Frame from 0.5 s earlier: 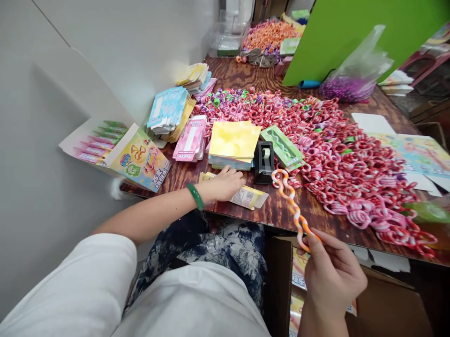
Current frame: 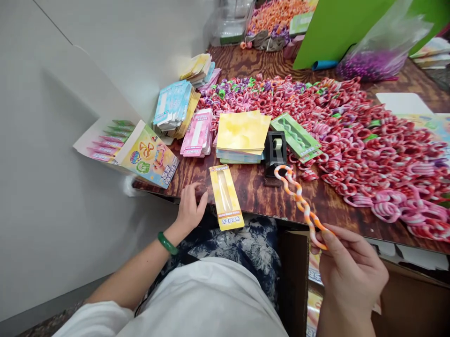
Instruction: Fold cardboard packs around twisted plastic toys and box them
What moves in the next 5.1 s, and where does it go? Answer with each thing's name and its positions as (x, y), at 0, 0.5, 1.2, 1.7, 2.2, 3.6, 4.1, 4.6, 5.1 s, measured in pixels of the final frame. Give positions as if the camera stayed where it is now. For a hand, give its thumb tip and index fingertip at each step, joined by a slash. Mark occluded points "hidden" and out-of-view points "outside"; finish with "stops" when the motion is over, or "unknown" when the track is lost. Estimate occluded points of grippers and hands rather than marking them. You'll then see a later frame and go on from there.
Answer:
orange and white twisted plastic toy: (302, 204) (273, 209) (244, 229) (233, 217) (274, 204) (239, 209) (247, 188) (241, 194) (243, 226)
yellow cardboard window pack: (226, 197) (219, 194) (212, 184) (222, 189) (209, 183) (214, 183) stops
left hand: (205, 194)/(202, 183) (232, 193)/(216, 166) (208, 164)/(206, 169) (221, 169)/(211, 169) (212, 171)/(197, 162) (227, 167)/(221, 180) (211, 180)/(203, 180) (211, 182)/(213, 184) (208, 178)/(213, 178)
right hand: (322, 231)/(326, 225) (292, 233)/(294, 225) (268, 262)/(259, 252) (245, 227)/(240, 224) (282, 221)/(284, 214) (249, 214)/(251, 196) (246, 194)/(244, 189) (242, 202)/(245, 185) (246, 232)/(238, 214)

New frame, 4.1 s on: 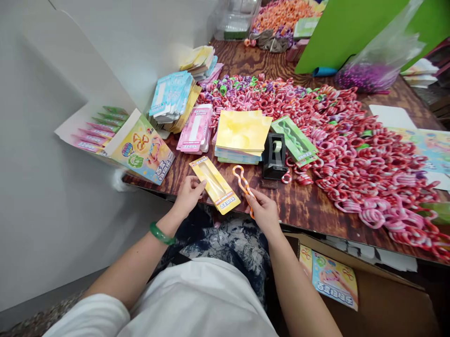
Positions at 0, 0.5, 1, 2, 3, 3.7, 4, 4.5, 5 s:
orange and white twisted plastic toy: (245, 189) (240, 195) (242, 229) (222, 175) (229, 180) (224, 165) (222, 168) (223, 181) hidden
yellow cardboard window pack: (214, 184) (212, 184) (214, 182) (226, 185) (225, 178) (221, 176) (220, 177) (222, 185) (223, 185)
left hand: (208, 179)/(201, 178) (208, 180)/(211, 183) (206, 177)/(212, 177) (227, 184)/(222, 177) (203, 184)/(209, 163) (214, 173)/(212, 158) (209, 173)/(210, 170) (209, 184)/(211, 186) (209, 184)/(223, 168)
right hand: (244, 195)/(242, 189) (241, 204)/(244, 186) (246, 236)/(238, 216) (235, 215)/(243, 209) (232, 189)/(229, 178) (238, 174)/(237, 167) (236, 177)/(232, 170) (237, 190)/(233, 187) (240, 190)/(239, 178)

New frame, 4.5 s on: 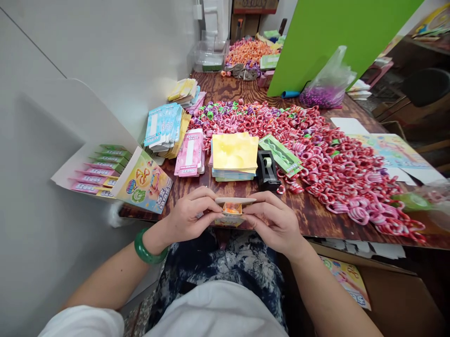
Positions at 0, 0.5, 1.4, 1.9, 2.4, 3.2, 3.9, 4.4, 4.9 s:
yellow cardboard window pack: (231, 212) (233, 212) (231, 224) (234, 226) (234, 224) (235, 221) (231, 217) (230, 218) (228, 223)
left hand: (219, 212)/(222, 214) (219, 212)/(231, 197) (227, 232)/(236, 219) (228, 224)/(232, 225) (228, 224)/(232, 227) unknown
right hand: (246, 214)/(243, 213) (248, 214)/(247, 204) (238, 232)/(235, 221) (244, 226)/(240, 227) (242, 223)/(243, 228) (245, 220)/(245, 222) (248, 218)/(246, 223) (244, 219)/(245, 226) (241, 218)/(236, 225)

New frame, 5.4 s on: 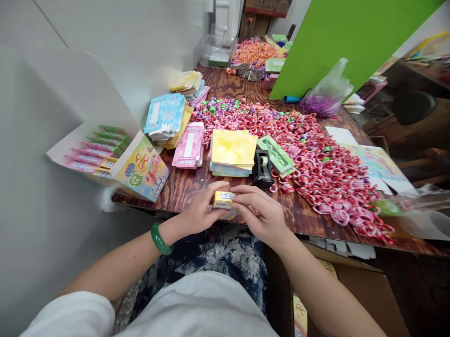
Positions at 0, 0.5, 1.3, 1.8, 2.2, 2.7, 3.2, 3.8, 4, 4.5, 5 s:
orange and white twisted plastic toy: hidden hidden hidden hidden hidden (244, 201) (214, 200) (215, 196) (217, 197) hidden hidden
yellow cardboard window pack: (225, 203) (217, 191) (220, 193) (219, 195) (228, 201) (245, 210) (214, 193) (215, 190) (217, 191) (217, 194) (229, 204)
left hand: (226, 209)/(229, 187) (221, 197)/(218, 182) (220, 200)/(223, 184) (215, 202)/(220, 185) (223, 207)/(229, 190) (195, 191)/(209, 180) (218, 196)/(212, 185) (220, 194)/(213, 183) (223, 196)/(216, 184) (217, 204)/(215, 186) (224, 211)/(225, 194)
right hand: (242, 202)/(236, 197) (268, 174)/(271, 177) (269, 186)/(272, 191) (253, 210)/(254, 214) (231, 205)/(234, 214) (251, 227)/(249, 212) (271, 178)/(272, 180) (273, 184)/(273, 188) (268, 183)/(269, 190) (263, 190)/(273, 195) (256, 207)/(259, 210)

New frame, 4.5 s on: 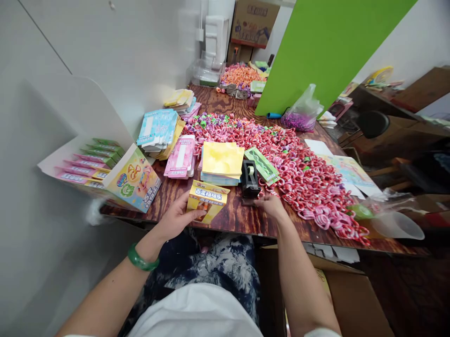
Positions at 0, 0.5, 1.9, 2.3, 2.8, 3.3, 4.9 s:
orange and white twisted plastic toy: hidden hidden (203, 214) (197, 205) hidden hidden hidden
yellow cardboard window pack: (207, 201) (218, 210) (200, 211) (193, 204) (199, 199) (204, 201) hidden
left hand: (206, 210)/(205, 194) (214, 218)/(215, 201) (193, 199)/(208, 204) (189, 192)/(200, 193) (209, 217)/(200, 190) (212, 216)/(196, 188) (121, 190)/(118, 171)
right hand: (251, 198)/(261, 202) (240, 211)/(244, 215) (256, 183)/(259, 186) (259, 186)/(262, 190) (253, 194)/(259, 200) (221, 216)/(223, 224) unknown

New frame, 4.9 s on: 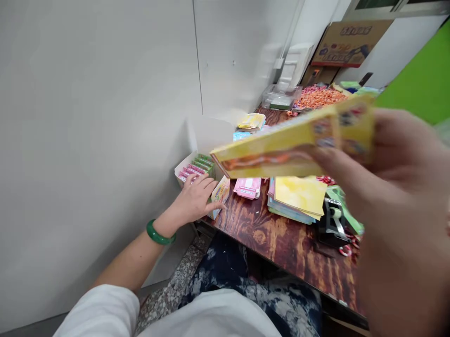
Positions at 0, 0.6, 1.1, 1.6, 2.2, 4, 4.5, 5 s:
yellow cardboard window pack: hidden (212, 164) (210, 185) (215, 180) stops
stack of yellow cards: (300, 195) (300, 195) (300, 195) (300, 195) (300, 195) (304, 190) (309, 187) hidden
left hand: (223, 202)/(219, 184) (218, 199)/(218, 186) (217, 198)/(214, 192) (217, 200)/(220, 194) (260, 236)/(264, 235) (291, 187)/(281, 187) (298, 182)/(287, 182) unknown

